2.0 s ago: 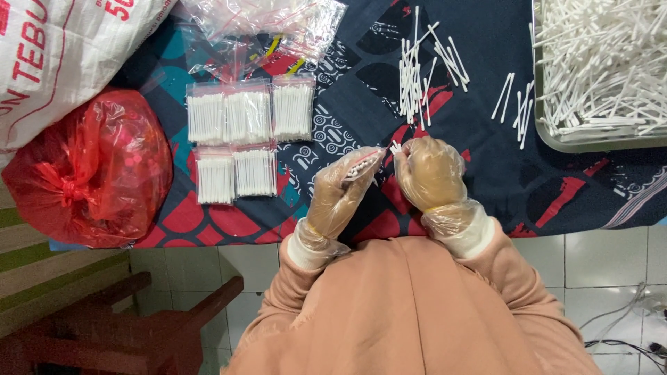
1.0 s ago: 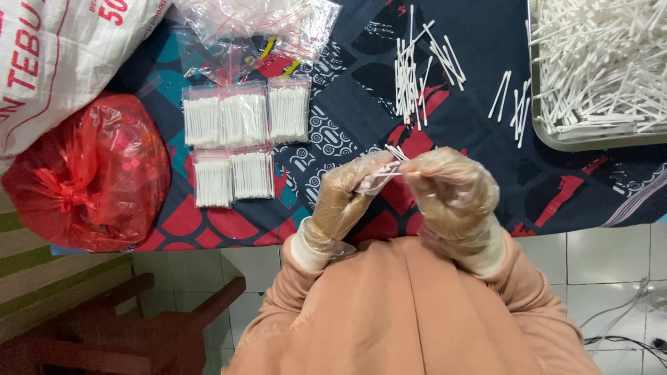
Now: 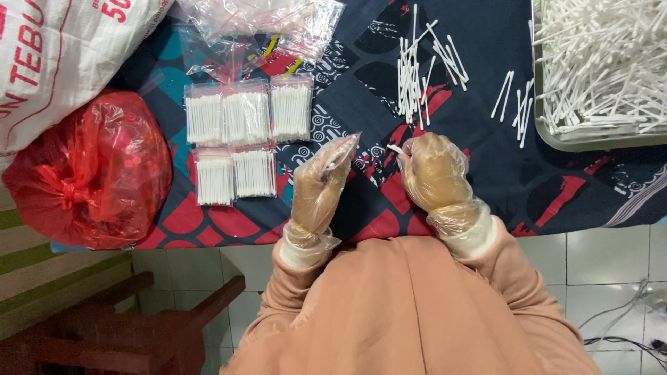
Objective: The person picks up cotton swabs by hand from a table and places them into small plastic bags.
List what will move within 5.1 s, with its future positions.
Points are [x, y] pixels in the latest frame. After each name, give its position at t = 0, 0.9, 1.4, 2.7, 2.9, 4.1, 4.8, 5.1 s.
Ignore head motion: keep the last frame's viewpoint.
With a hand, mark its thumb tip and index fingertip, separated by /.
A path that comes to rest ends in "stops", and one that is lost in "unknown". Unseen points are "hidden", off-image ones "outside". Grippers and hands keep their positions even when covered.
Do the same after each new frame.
small zip bag of cotton swabs: [340, 156] [378, 168] [383, 179] [356, 161] [352, 160] [383, 184] [349, 167] [358, 169]
white cotton swab: [398, 151] [443, 145] hidden hidden hidden hidden hidden hidden
white cotton swab: hidden [429, 166] hidden [371, 204] [371, 195] hidden hidden hidden
left hand: [347, 156]/[354, 149] [384, 168]/[394, 156] [396, 179]/[409, 169] [364, 159]/[376, 156] [361, 156]/[372, 160] [402, 181]/[411, 173] [364, 165]/[368, 153] [370, 168]/[377, 156]
right hand: [401, 151]/[408, 147] [449, 150]/[461, 146] [394, 169]/[404, 165] [373, 198]/[379, 193] [381, 192]/[379, 187] [399, 180]/[408, 175] [396, 166]/[404, 156] [397, 158]/[410, 160]

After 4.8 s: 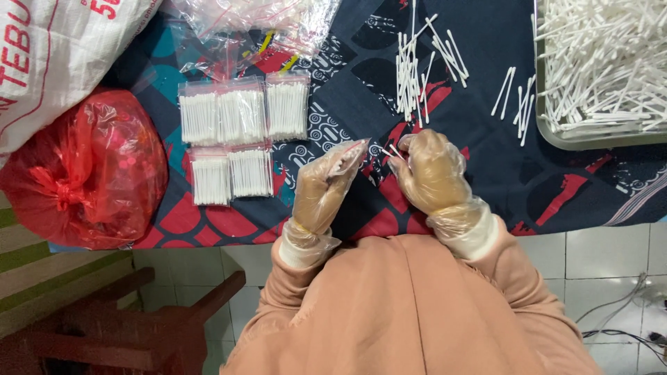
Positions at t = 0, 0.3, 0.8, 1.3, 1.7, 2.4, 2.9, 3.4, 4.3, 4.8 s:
small zip bag of cotton swabs: [347, 159] [356, 161] [371, 163] [383, 174] [379, 175] [355, 159] [386, 168] [384, 172] [371, 156] [372, 159]
white cotton swab: [389, 154] [399, 156] [429, 135] hidden hidden hidden hidden hidden hidden hidden
white cotton swab: [397, 152] [397, 152] [397, 152] [397, 152] [397, 152] [393, 148] [421, 166] hidden hidden hidden
left hand: [362, 157]/[366, 145] [368, 160]/[375, 148] [380, 163]/[391, 149] [400, 174]/[416, 165] [395, 174]/[408, 165] [367, 158]/[375, 145] [399, 170]/[412, 156] [402, 175]/[412, 164] [380, 157]/[391, 146] [384, 159]/[393, 149]
right hand: [395, 158]/[404, 147] [396, 149]/[410, 151] [427, 135]/[425, 120] [403, 166]/[409, 161] [389, 165]/[392, 169] [394, 158]/[399, 157] [441, 157]/[451, 154] [397, 163]/[405, 158] [436, 119]/[439, 112] [431, 116]/[451, 121]

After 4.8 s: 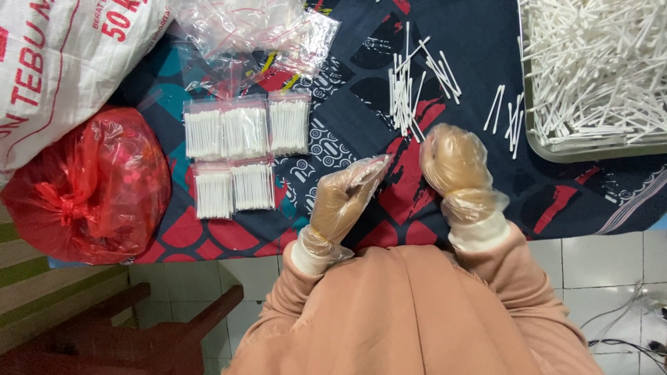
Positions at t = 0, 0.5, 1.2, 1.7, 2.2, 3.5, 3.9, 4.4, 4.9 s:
small zip bag of cotton swabs: [369, 173] [373, 175] [385, 179] [387, 185] [376, 177] [369, 173] [371, 174] [378, 173] [394, 181]
white cotton swab: [416, 130] [413, 144] [432, 175] hidden hidden hidden hidden hidden hidden
white cotton swab: hidden hidden hidden hidden hidden [426, 147] [426, 160] [424, 146] [421, 175]
left hand: [381, 172]/[389, 163] [386, 175]/[394, 163] [400, 178]/[407, 167] [399, 186]/[408, 176] [387, 180]/[398, 169] [377, 173]/[390, 161] [382, 173]/[393, 161] [389, 174]/[402, 161] [403, 185]/[417, 172]
right hand: [424, 131]/[443, 136] [412, 155]/[422, 148] [443, 152]/[454, 139] [405, 172]/[409, 168] [416, 133]/[411, 136] [424, 155]/[433, 145] [442, 167]/[443, 159] [439, 161]/[444, 161] [464, 165]/[448, 154]

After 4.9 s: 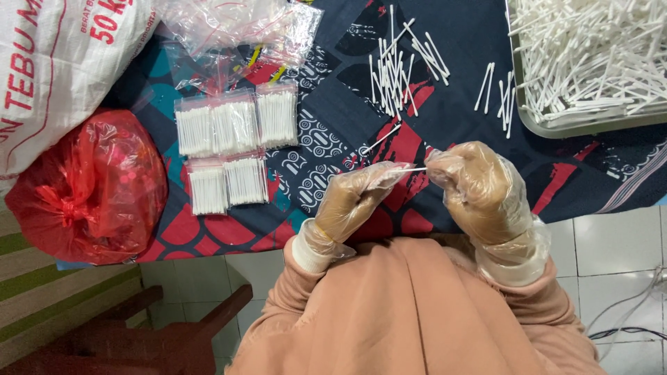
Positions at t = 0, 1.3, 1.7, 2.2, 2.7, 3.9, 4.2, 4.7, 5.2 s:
small zip bag of cotton swabs: [386, 177] [353, 174] [374, 174] [396, 182] [388, 182] [389, 183] [387, 184] [386, 178] [385, 177]
white cotton swab: [381, 139] [378, 150] [418, 169] hidden hidden hidden hidden hidden hidden
left hand: [396, 181]/[408, 168] [348, 171]/[372, 174] [375, 178]/[395, 164] [400, 189]/[412, 174] [398, 183]/[408, 165] [394, 181]/[397, 187] [398, 184]/[403, 189] [390, 174]/[400, 174] [386, 170]/[395, 175]
right hand: [452, 158]/[436, 147] [389, 155]/[388, 150] [420, 143]/[430, 126] [428, 171]/[438, 173] [397, 175]/[401, 177] [390, 181]/[391, 174] [393, 180]/[391, 177] [398, 166]/[399, 164] [405, 165]/[399, 172]

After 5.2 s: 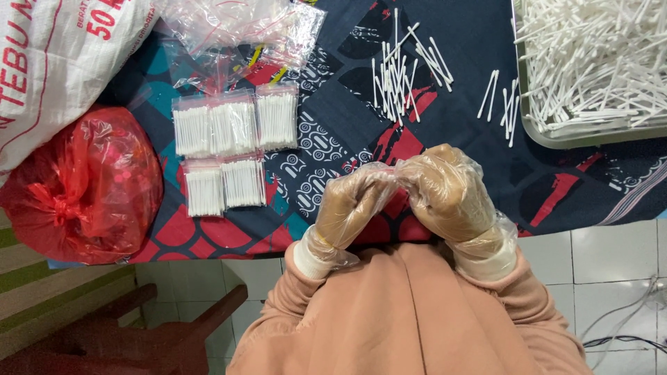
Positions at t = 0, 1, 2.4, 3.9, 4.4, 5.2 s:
left hand: [389, 173]/[398, 178] [379, 176]/[386, 173] [372, 185]/[364, 182] [374, 180]/[371, 179] [385, 179]/[383, 183] [381, 174]/[387, 158]
right hand: [408, 168]/[402, 175] [397, 175]/[397, 167] [409, 168]/[411, 173] [391, 177]/[397, 167] [396, 166]/[392, 172] [411, 165]/[401, 162]

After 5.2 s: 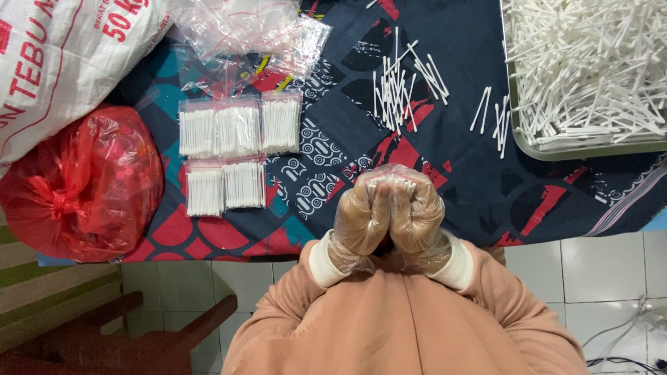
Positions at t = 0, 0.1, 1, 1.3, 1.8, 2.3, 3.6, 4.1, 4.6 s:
small zip bag of cotton swabs: [391, 182] [392, 182] [360, 177] [346, 182] [316, 192] [197, 225] [226, 104] outside outside
left hand: [381, 187]/[387, 172] [390, 181]/[389, 188] [363, 171]/[364, 186] [372, 187]/[360, 195] [353, 189]/[352, 199] [297, 196]/[291, 200] [240, 126]/[235, 125] [344, 102]/[349, 78] [425, 46]/[413, 34]
right hand: [410, 179]/[401, 176] [410, 179]/[400, 175] [382, 182]/[385, 181] [386, 178]/[389, 177] [374, 195]/[378, 191] [306, 195]/[314, 198] [275, 123]/[280, 121] [390, 98]/[387, 92] [441, 63]/[453, 50]

